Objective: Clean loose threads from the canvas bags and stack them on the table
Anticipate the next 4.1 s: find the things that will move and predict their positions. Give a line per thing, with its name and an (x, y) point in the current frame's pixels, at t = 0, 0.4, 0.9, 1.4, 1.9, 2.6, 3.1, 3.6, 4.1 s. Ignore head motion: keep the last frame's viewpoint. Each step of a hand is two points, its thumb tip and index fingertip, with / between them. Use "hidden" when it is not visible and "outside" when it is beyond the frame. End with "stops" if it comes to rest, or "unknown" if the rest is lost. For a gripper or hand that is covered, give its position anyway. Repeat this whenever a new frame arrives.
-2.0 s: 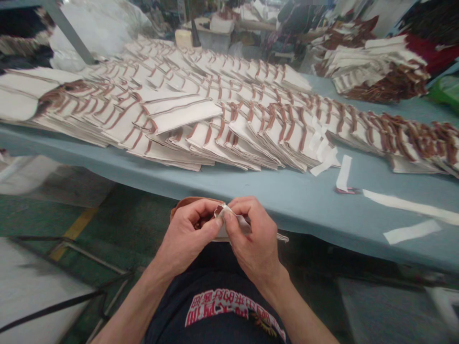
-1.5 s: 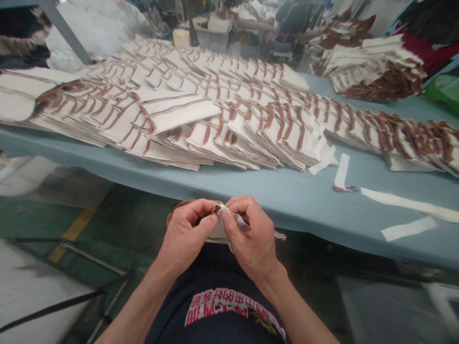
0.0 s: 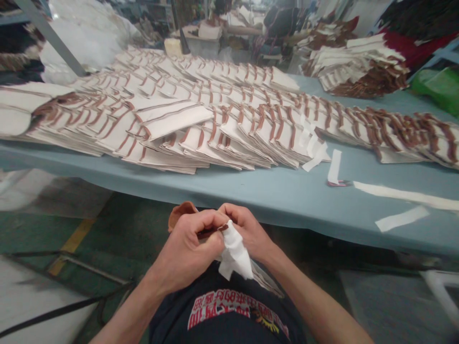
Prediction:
cream canvas bag with brown trim: (214, 239) (226, 256) (224, 249) (222, 249) (224, 253) (218, 257) (226, 251) (220, 258) (220, 253)
white cloth strip: (234, 254) (235, 273) (231, 278) (228, 274) (225, 270) (226, 288) (227, 297) (237, 292) (232, 295)
left hand: (217, 235)/(227, 240) (223, 238)/(234, 248) (215, 242)/(226, 246) (213, 241)/(232, 244) (213, 240)/(231, 241) (216, 248)/(212, 261) (226, 252)/(211, 268) (227, 253)/(218, 269) (225, 253)/(212, 271)
right hand: (215, 212)/(227, 226) (233, 220)/(226, 204) (234, 238)/(251, 244) (233, 244)/(240, 246) (233, 240)/(239, 243) (237, 250)/(237, 260) (236, 257)/(234, 269) (236, 249)/(236, 261) (223, 263)/(242, 263)

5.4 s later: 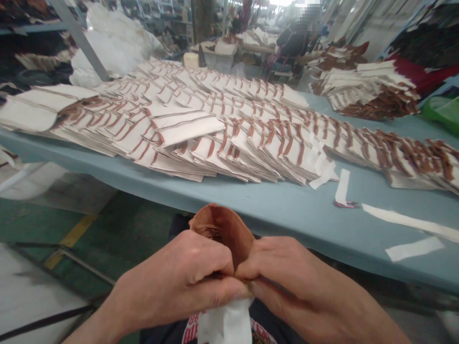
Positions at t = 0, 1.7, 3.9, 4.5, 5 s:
cream canvas bag with brown trim: (189, 127) (189, 127) hidden (219, 206) (238, 247)

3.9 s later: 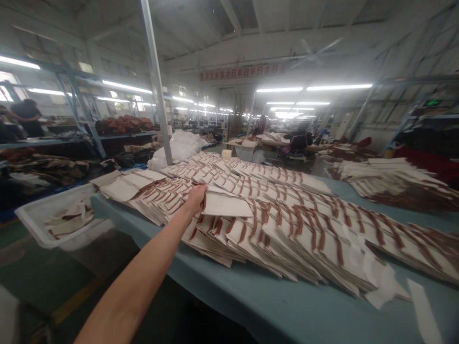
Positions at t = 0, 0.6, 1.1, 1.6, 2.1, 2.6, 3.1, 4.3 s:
cream canvas bag with brown trim: hidden (262, 316) outside outside outside outside outside outside

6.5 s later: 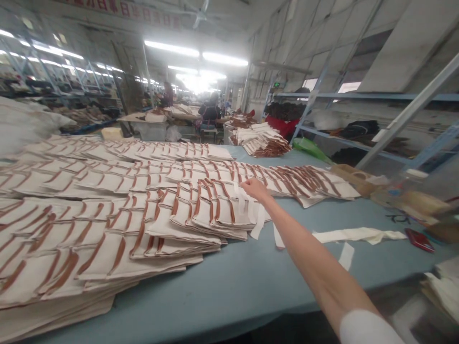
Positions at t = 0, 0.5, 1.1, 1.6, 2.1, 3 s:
white cloth strip: (240, 194) (235, 183) hidden hidden hidden hidden
right hand: (240, 184)/(244, 184) (229, 186)/(232, 185) outside outside outside outside

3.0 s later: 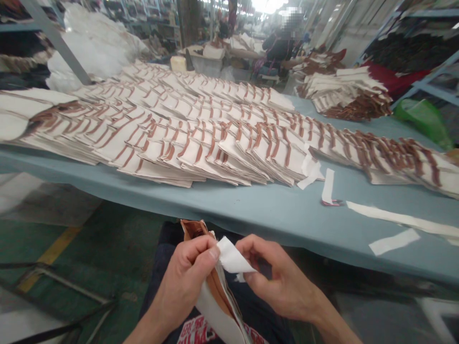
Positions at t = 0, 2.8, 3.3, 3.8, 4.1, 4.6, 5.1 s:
cream canvas bag with brown trim: (217, 298) (227, 269) (218, 257) (245, 259) (223, 268) (217, 274) (217, 268)
white cloth strip: (234, 258) (252, 271) (220, 268) (262, 262) (236, 257) (226, 250) (225, 247)
left hand: (221, 246)/(214, 271) (223, 246)/(231, 262) unknown
right hand: (246, 273)/(235, 268) (253, 270)/(260, 283) (226, 275)/(228, 274) (260, 256)/(268, 274) (242, 251)/(249, 269) (231, 244)/(234, 259) (227, 242)/(231, 254)

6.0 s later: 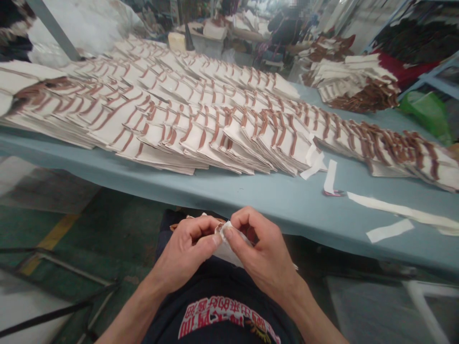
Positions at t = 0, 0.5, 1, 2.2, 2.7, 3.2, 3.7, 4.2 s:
cream canvas bag with brown trim: (224, 247) (218, 249) (219, 252) (227, 278) (223, 284) (221, 278) (224, 283) (212, 253)
white cloth strip: (225, 232) (224, 251) (222, 260) (242, 302) (221, 316) (217, 303) (216, 304) (213, 258)
left hand: (222, 235)/(225, 245) (219, 241)/(224, 252) (215, 255)/(221, 271) (220, 259)/(225, 272) (209, 260)/(214, 271) (203, 260)/(213, 261) (216, 247)/(195, 268) (205, 228)/(200, 253)
right hand: (228, 227)/(234, 238) (229, 233)/(231, 248) (231, 250)/(237, 268) (222, 239)/(236, 246) (211, 262)/(228, 252) (215, 255)/(227, 257) (222, 239)/(223, 238) (224, 278)/(231, 290)

